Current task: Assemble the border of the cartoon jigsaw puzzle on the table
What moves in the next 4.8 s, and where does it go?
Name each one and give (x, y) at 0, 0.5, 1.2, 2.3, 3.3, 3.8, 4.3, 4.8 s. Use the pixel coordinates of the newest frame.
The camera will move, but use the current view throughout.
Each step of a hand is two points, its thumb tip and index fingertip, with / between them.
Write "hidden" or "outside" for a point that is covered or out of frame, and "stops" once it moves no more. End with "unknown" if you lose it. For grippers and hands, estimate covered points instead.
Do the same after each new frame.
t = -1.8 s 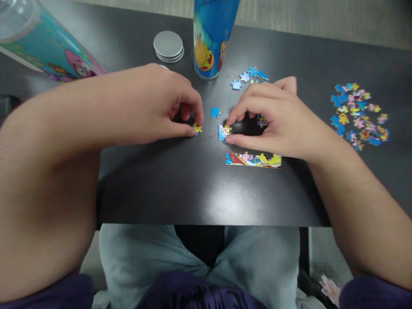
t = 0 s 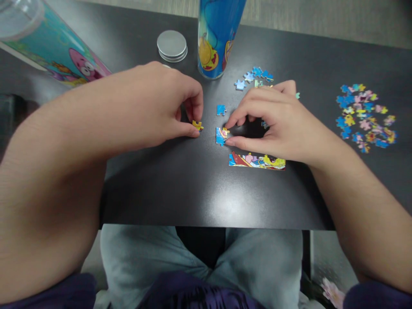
yellow and blue corner puzzle piece: (198, 125) (212, 149) (223, 148) (220, 156) stops
blue puzzle piece with orange edge: (220, 140) (223, 135) hidden (220, 129) (220, 129) (216, 131) (216, 134) (221, 127)
red, blue and yellow puzzle piece: (223, 132) (225, 127) hidden (227, 128) (233, 123) stops
left hand: (192, 124)/(192, 120) (214, 138)/(208, 141) (222, 139)/(218, 140) (221, 139)/(209, 129) (220, 132)/(211, 125) (215, 133)/(214, 127) (232, 125)/(202, 128) (226, 133)/(214, 124)
right hand: (228, 138)/(228, 134) (229, 132)/(232, 127) (229, 133)/(232, 127) (227, 127)/(231, 131) (234, 124)/(236, 123) (237, 122)/(229, 124) (238, 121)/(226, 123) (230, 126)/(231, 126)

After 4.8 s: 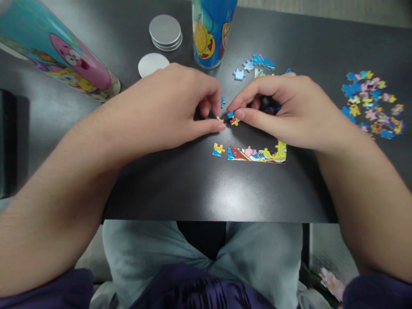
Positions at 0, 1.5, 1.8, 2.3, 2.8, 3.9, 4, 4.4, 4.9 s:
blue puzzle piece with orange edge: (220, 120) (224, 121) (218, 123) (218, 123) (211, 119) (216, 118) (217, 117) (216, 117) (219, 118)
red, blue and yellow puzzle piece: (233, 118) (231, 116) (230, 121) (231, 122) (230, 126) (227, 129) stops
left hand: (225, 126)/(212, 117) (230, 122)/(215, 131) (219, 129)/(210, 118) (214, 124)/(207, 122) (215, 122)/(206, 115) (213, 121)/(207, 112) (214, 119)/(207, 111) (213, 120)/(208, 112) (215, 121)/(209, 114)
right hand: (228, 119)/(229, 118) (224, 131)/(240, 110) (225, 132)/(239, 116) (230, 131)/(238, 117) (228, 133)/(237, 121) (230, 131)/(234, 124) (229, 132)/(234, 126) (233, 125)/(238, 123) (229, 131)/(234, 128)

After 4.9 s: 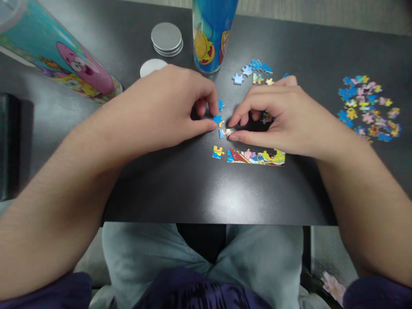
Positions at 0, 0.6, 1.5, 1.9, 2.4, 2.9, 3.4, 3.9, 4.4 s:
blue puzzle piece with orange edge: (219, 121) (218, 120) hidden hidden (218, 119) (219, 119) (215, 127) (221, 136) (223, 137)
red, blue and yellow puzzle piece: (225, 133) (220, 140) (221, 139) (220, 138) (221, 136) (222, 134) (229, 129) (232, 128) (226, 127)
left hand: (215, 124)/(209, 117) (216, 124)/(216, 119) (220, 133)/(208, 130) (216, 133)/(209, 132) (216, 123)/(206, 118) (211, 119)/(205, 119) (207, 125)/(204, 126) (213, 133)/(214, 135) (218, 134)/(212, 124)
right hand: (228, 134)/(233, 131) (225, 141)/(227, 142) (223, 141)/(230, 141) (224, 140)/(232, 140) (224, 136)/(232, 133) (225, 134)/(227, 134) (237, 127)/(236, 126) (239, 128)/(241, 127) (235, 126)/(231, 128)

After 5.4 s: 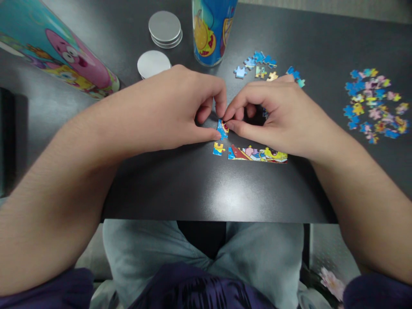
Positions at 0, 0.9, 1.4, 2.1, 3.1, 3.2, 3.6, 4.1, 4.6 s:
blue puzzle piece with orange edge: (223, 133) hidden hidden (220, 125) (218, 120) (219, 119) (219, 122) (210, 119) hidden
left hand: (214, 129)/(206, 123) (213, 140)/(213, 138) (210, 144)/(214, 146) (215, 129)/(209, 119) (211, 122)/(204, 112) (211, 122)/(208, 112) (208, 121)/(209, 118) (203, 120)/(201, 117) (221, 104)/(218, 99)
right hand: (229, 124)/(227, 125) (230, 122)/(232, 126) (230, 121)/(233, 125) (231, 122)/(233, 128) (233, 128)/(233, 132) (232, 129)/(233, 132) (225, 129)/(231, 124) (234, 126)/(234, 123) (243, 109)/(241, 107)

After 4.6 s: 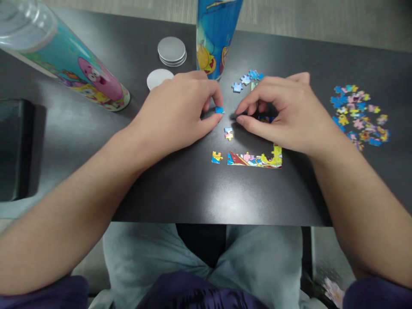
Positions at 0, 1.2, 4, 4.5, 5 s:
blue cartoon puzzle tube: (216, 37) (212, 21) stops
left hand: (221, 115)/(217, 110) (198, 138)/(211, 133) (217, 160)/(208, 154) (217, 160)/(208, 152) (215, 162)/(207, 155)
right hand: (240, 119)/(238, 117) (206, 9)/outside unknown

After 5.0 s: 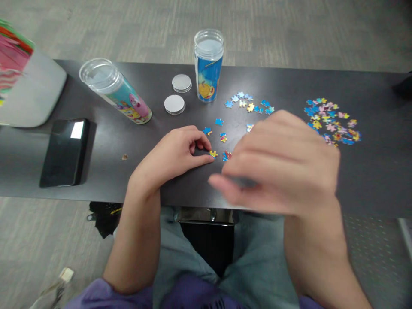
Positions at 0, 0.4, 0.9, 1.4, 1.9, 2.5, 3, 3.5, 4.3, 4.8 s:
red, blue and yellow puzzle piece: (223, 137) (223, 137) (223, 137) (220, 133) (217, 129) stops
yellow puzzle piece: (250, 107) (250, 107) (250, 107) (250, 107) (250, 107) (250, 107) (250, 106) (248, 107) (209, 149) (210, 150)
pale green puzzle piece: (243, 104) (243, 104) (243, 104) (243, 104) (243, 104) (243, 106) (239, 113) stops
left hand: (213, 158)/(207, 154) (218, 156)/(210, 147) (206, 135)/(207, 127) (217, 143)/(224, 137) (210, 134)/(213, 119) (210, 134)/(214, 123) (208, 134)/(212, 127) (211, 134)/(212, 128) (214, 160)/(206, 147) (214, 159)/(206, 148)
right hand: (211, 162)/(225, 175) (227, 136)/(224, 135) (277, 109)/(273, 107) (249, 111)/(249, 105) (248, 112)/(248, 107) (245, 110)/(240, 107) (251, 110)/(249, 107) (248, 109)/(246, 106) (212, 146)/(213, 145) (217, 145)/(212, 144)

